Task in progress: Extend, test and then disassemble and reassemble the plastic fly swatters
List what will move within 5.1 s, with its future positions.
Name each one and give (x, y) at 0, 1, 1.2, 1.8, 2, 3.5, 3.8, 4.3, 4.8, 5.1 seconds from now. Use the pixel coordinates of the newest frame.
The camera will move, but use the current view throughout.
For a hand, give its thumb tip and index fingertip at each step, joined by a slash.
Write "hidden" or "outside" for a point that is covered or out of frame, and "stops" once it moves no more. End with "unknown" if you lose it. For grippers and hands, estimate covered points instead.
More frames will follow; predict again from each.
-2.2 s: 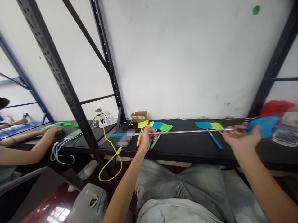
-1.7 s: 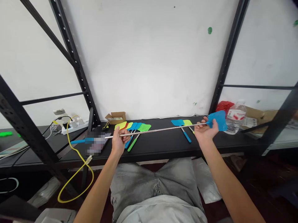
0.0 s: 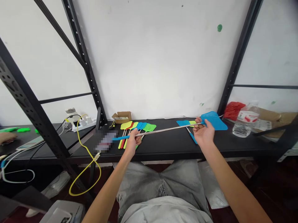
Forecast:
blue telescopic fly swatter: (170, 129) (168, 131) (167, 131) (167, 135) (163, 130) (158, 134) (157, 134) (155, 136) stops
left hand: (139, 129)/(137, 140) (139, 131)/(137, 141) (140, 131)/(138, 142) (152, 135)/(149, 146) (145, 129)/(140, 139) (140, 129)/(136, 140) (139, 128)/(134, 139) (141, 129)/(136, 140) (142, 130)/(136, 140) (144, 131)/(139, 142)
right hand: (205, 119)/(199, 118) (208, 120)/(197, 123) (207, 121)/(197, 124) (189, 124)/(180, 128) (186, 122)/(180, 124) (192, 120)/(184, 118) (187, 123)/(184, 120) (183, 125)/(182, 124) stops

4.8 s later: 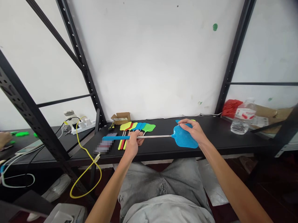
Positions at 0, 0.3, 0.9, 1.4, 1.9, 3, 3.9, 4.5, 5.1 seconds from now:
blue telescopic fly swatter: (154, 136) (155, 138) (157, 141) (165, 136) (168, 138) (158, 115) (177, 123) (176, 124) (179, 122)
left hand: (140, 130)/(135, 141) (143, 131)/(138, 143) (150, 134)/(145, 146) (146, 131)/(146, 144) (140, 129)/(137, 144) (143, 129)/(141, 139) (153, 142)/(153, 141) (152, 145)/(150, 140) (151, 144)/(150, 139)
right hand: (181, 124)/(179, 124) (179, 125)/(178, 124) (173, 127)/(172, 127) (180, 123)/(179, 123) (183, 123)/(182, 122) (189, 116)/(176, 119) (175, 130)/(175, 131) (183, 126)/(184, 123) (182, 126)/(182, 123)

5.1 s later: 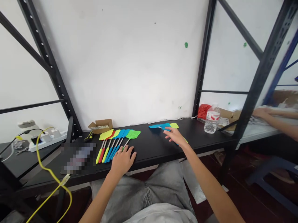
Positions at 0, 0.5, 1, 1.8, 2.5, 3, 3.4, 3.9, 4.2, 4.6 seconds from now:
blue telescopic fly swatter: (160, 128) (157, 131) (155, 135) stops
green mesh fly swatter head: (133, 134) (137, 136) (150, 130) (151, 131) (148, 131) (164, 122) (149, 129) (147, 138) (159, 128) (159, 128)
telescopic swatter rod with green grip: (126, 143) (130, 145) (140, 144) (136, 173) (137, 173) (144, 166) (134, 166) (129, 166) (142, 142) (143, 145)
left hand: (134, 153)/(133, 148) (131, 151)/(133, 148) (139, 148)/(142, 145) (146, 146)/(146, 157) (143, 145)/(146, 154) (145, 146)/(149, 157) (137, 142)/(139, 146) (139, 141)/(139, 148) (141, 144)/(147, 150) (143, 146)/(148, 153)
right hand: (164, 131)/(164, 128) (159, 139)/(160, 135) (147, 139)/(144, 140) (144, 141)/(142, 146) (144, 141)/(140, 147) (158, 129)/(158, 132) (144, 139)/(141, 142) (144, 143)/(143, 143) (153, 134)/(154, 130) (152, 136)/(152, 131)

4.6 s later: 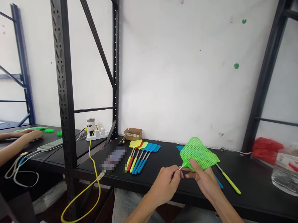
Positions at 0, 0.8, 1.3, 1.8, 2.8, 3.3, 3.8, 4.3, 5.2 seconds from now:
green mesh fly swatter head: (198, 154) (189, 155) (190, 157) (199, 152) (224, 148) (220, 145) (227, 147) (230, 148) (223, 150)
telescopic swatter rod with green grip: (179, 170) (174, 169) (164, 202) (175, 178) (190, 183) (184, 175) (187, 177) stops
left hand: (179, 171)/(183, 182) (180, 171)/(182, 183) (180, 171)/(184, 185) (182, 176)/(183, 188) (192, 186)/(187, 199) (183, 179)/(177, 191) (185, 180)/(179, 191) (186, 181)/(180, 191) (187, 181)/(183, 192)
right hand: (190, 162)/(189, 155) (181, 170)/(179, 166) (180, 169)/(180, 172) (187, 163)/(189, 164) (215, 155)/(215, 155) (211, 153)/(209, 152) (223, 149)/(212, 147) (217, 151)/(212, 147) (210, 154)/(205, 148)

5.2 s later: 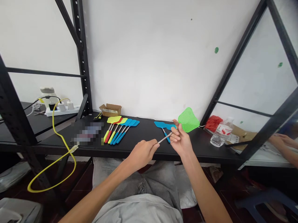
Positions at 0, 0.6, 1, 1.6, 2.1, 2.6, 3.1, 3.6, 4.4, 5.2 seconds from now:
green mesh fly swatter head: (188, 120) (193, 118) (182, 123) (183, 129) (174, 120) (184, 121) (190, 121) (199, 119) (213, 118) (206, 116)
telescopic swatter rod with green grip: (160, 142) (157, 142) (131, 151) (119, 151) (118, 151) (141, 146) (145, 143) (155, 138) (159, 135) (153, 137)
left hand: (158, 144)/(154, 152) (157, 144)/(155, 152) (155, 140)/(157, 148) (153, 140)/(151, 148) (150, 135)/(148, 141) (153, 141)/(152, 147) (153, 141)/(151, 144) (152, 141)/(150, 142) stops
right hand: (179, 124)/(176, 120) (194, 121)/(194, 116) (189, 124)/(187, 121) (184, 127)/(183, 127) (188, 123)/(177, 124) (166, 129)/(164, 133) (178, 124)/(175, 128) (169, 127)/(164, 132) (186, 123)/(181, 127) (184, 122)/(178, 127)

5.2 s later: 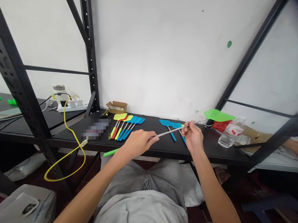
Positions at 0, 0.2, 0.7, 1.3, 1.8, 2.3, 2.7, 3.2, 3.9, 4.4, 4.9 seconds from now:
green mesh fly swatter head: (218, 115) (225, 117) (239, 122) (248, 127) (242, 118) (260, 124) (262, 124) (264, 127) (257, 129) (251, 131) (253, 131)
telescopic swatter rod with green grip: (159, 135) (161, 136) (165, 135) (178, 131) (170, 128) (178, 128) (178, 125) (177, 125) (161, 122) (157, 123) (153, 123)
left hand: (158, 138)/(154, 140) (158, 139)/(154, 142) (155, 139)/(149, 145) (144, 136)/(142, 137) (145, 134)/(140, 137) (139, 132)/(132, 136) (131, 128)/(126, 131) (131, 128)/(123, 133) (113, 119)/(111, 119) (109, 119)/(106, 119) (109, 118)/(106, 119)
right hand: (192, 121)/(186, 126) (199, 120)/(193, 125) (216, 120)/(211, 125) (221, 124)/(217, 128) (200, 120)/(193, 123) (218, 121)/(213, 125) (222, 121)/(215, 123) (231, 123)/(226, 126) (233, 123)/(223, 125) (237, 126)/(225, 127) (240, 125)/(223, 123)

